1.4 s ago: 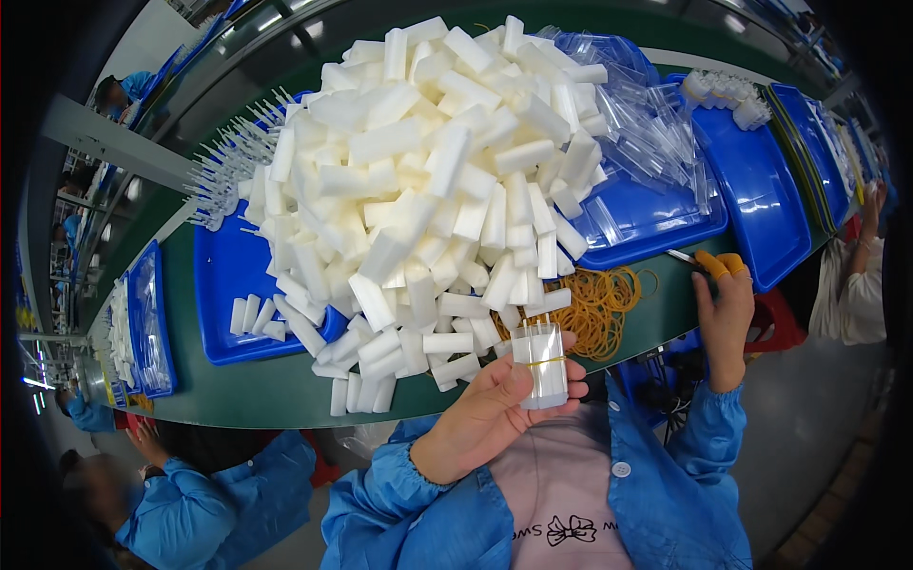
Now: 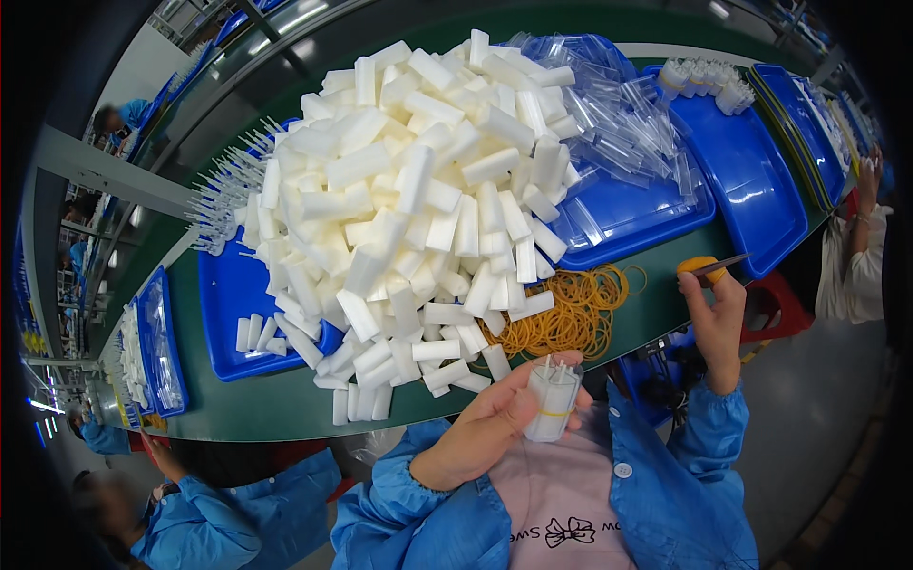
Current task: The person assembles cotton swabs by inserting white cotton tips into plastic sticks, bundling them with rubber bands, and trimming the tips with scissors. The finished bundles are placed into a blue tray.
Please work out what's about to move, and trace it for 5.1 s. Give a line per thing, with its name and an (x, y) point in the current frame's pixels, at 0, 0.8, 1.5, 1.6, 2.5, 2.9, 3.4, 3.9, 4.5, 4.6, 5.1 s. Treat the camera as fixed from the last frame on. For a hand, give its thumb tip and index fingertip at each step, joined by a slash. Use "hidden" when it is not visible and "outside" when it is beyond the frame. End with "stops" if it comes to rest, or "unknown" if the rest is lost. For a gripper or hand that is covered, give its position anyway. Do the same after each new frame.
rubber-banded bundle of white swab tubes: (551, 402) (547, 400) (544, 393) (541, 394) (538, 390) (535, 397) (533, 404) (553, 382) (568, 384) stops
metal tweezers: (716, 265) (639, 322) (627, 310) (624, 311) (638, 304) (636, 320) (625, 315) (724, 269) (676, 256) stops
left hand: (533, 394)/(570, 355) (550, 418)/(562, 360) (559, 416)/(547, 348) (559, 417)/(542, 349) (536, 402)/(556, 351) (522, 384)/(564, 368) (507, 367)/(569, 390) (523, 355)/(580, 353) (557, 384)/(576, 350) (566, 383)/(578, 347) (550, 378)/(583, 353)
right hand: (688, 275)/(688, 271) (605, 358)/(594, 345) (586, 356)/(578, 342) (579, 361)/(573, 346) (607, 343)/(591, 329) (591, 359)/(579, 346) (602, 352)/(584, 343) (700, 269)/(703, 255) (580, 441)/(595, 320) (566, 440)/(572, 325) (579, 427)/(579, 336)

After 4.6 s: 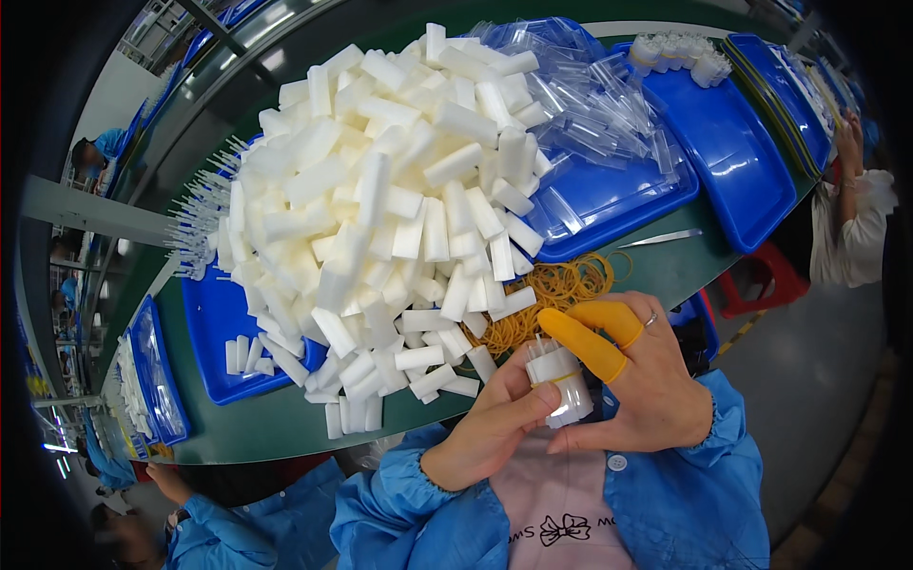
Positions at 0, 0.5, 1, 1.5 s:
rubber-banded bundle of white swab tubes: (558, 382) (563, 383) (559, 382) (591, 399)
left hand: (554, 382)/(566, 341) (536, 378)/(572, 346) (542, 387)/(566, 342) (581, 447)/(581, 363)
right hand: (559, 439)/(554, 323) (572, 425)/(564, 332) (563, 429)/(558, 338) (614, 418)/(582, 351)

